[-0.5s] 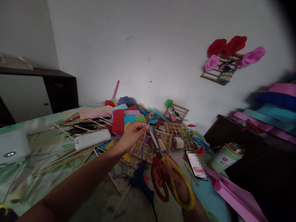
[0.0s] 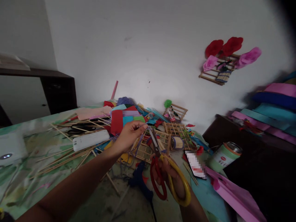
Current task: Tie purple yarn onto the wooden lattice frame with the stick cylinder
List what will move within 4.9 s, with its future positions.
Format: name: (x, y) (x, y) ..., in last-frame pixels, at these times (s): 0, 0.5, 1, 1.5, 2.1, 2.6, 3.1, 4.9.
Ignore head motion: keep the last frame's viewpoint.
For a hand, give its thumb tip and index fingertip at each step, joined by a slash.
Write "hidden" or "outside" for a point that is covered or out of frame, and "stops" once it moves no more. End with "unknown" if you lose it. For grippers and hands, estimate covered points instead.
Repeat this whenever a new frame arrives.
scissors with red and yellow handles: (160, 160) (162, 159) (164, 158) (181, 175) (195, 199) stops
length of purple yarn: (141, 137) (146, 141) (146, 142) (141, 137) (143, 142) (158, 142) (154, 150) (148, 154)
left hand: (149, 125)/(146, 130) (153, 132)/(151, 138) (155, 135)/(152, 140) (147, 124)/(144, 128) (152, 131)/(150, 134) (160, 143)/(159, 148) (161, 141)/(155, 154) (157, 138)/(155, 147)

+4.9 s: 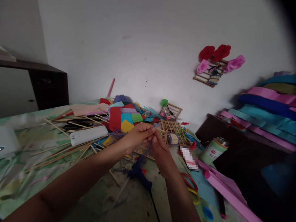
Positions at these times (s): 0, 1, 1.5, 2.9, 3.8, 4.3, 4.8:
length of purple yarn: (150, 143) (152, 126) (158, 142) (164, 137) (163, 144) (162, 139) (161, 138)
left hand: (159, 129)/(156, 137) (139, 109)/(139, 110) (163, 143)/(162, 149) (161, 137)/(153, 144) (161, 144)/(159, 147) (165, 144)/(161, 149) (164, 142)/(159, 148)
right hand: (154, 137)/(147, 132) (165, 139)/(166, 149) (156, 148)/(151, 153) (171, 135)/(171, 143) (168, 138)/(167, 143) (162, 141)/(159, 146) (165, 137)/(164, 135)

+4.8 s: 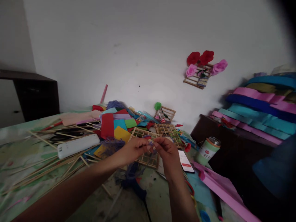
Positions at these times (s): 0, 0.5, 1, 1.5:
scissors with red and yellow handles: (190, 188) (190, 188) (169, 180) (171, 181)
length of purple yarn: (151, 144) (147, 138) (125, 147) (120, 146)
left hand: (154, 147)/(150, 154) (150, 139)/(148, 148) (142, 128)/(139, 135) (137, 125)/(136, 133)
right hand: (155, 143)/(154, 140) (161, 141)/(161, 138) (174, 180)/(172, 180) (177, 186)/(175, 180)

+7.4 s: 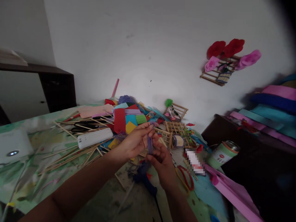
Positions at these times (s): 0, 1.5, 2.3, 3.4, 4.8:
length of purple yarn: (150, 143) (149, 141) (147, 155) (159, 158) (164, 153)
left hand: (154, 127)/(153, 126) (145, 117)/(145, 116) (146, 119)/(145, 113) (162, 156)/(164, 157) (165, 153)/(163, 158)
right hand: (148, 156)/(152, 144) (157, 153)/(155, 162) (160, 155)/(162, 165) (165, 153)/(162, 153) (169, 152)/(166, 150)

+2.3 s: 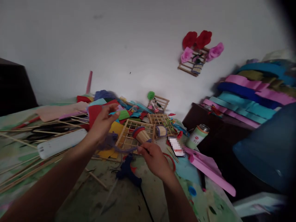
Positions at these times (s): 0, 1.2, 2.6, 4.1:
scissors with red and yellow handles: (171, 162) (171, 162) (171, 162) (160, 158)
length of purple yarn: (126, 150) (137, 151) (143, 145) (119, 144)
left hand: (121, 113)/(120, 107) (141, 148)/(143, 149) (144, 145)/(142, 150) (134, 124)/(133, 128)
right hand: (139, 147)/(142, 157) (144, 145)/(141, 146) (147, 143)/(144, 142) (164, 169)/(162, 161)

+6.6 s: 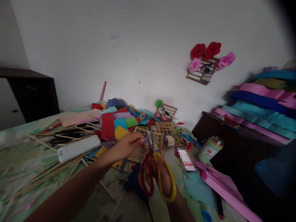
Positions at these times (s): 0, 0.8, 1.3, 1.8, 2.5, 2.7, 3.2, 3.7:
scissors with red and yellow handles: hidden hidden (174, 164) (173, 184) (191, 192) stops
length of purple yarn: (145, 141) (145, 142) (126, 148) (124, 149) (132, 158) (134, 158) (134, 163) (152, 147)
left hand: (146, 139)/(142, 147) (146, 143)/(142, 150) (140, 130)/(139, 131) (138, 128)/(134, 133) (147, 141)/(144, 147) (148, 144)/(146, 149) (150, 146)/(147, 151) (154, 149)/(148, 157)

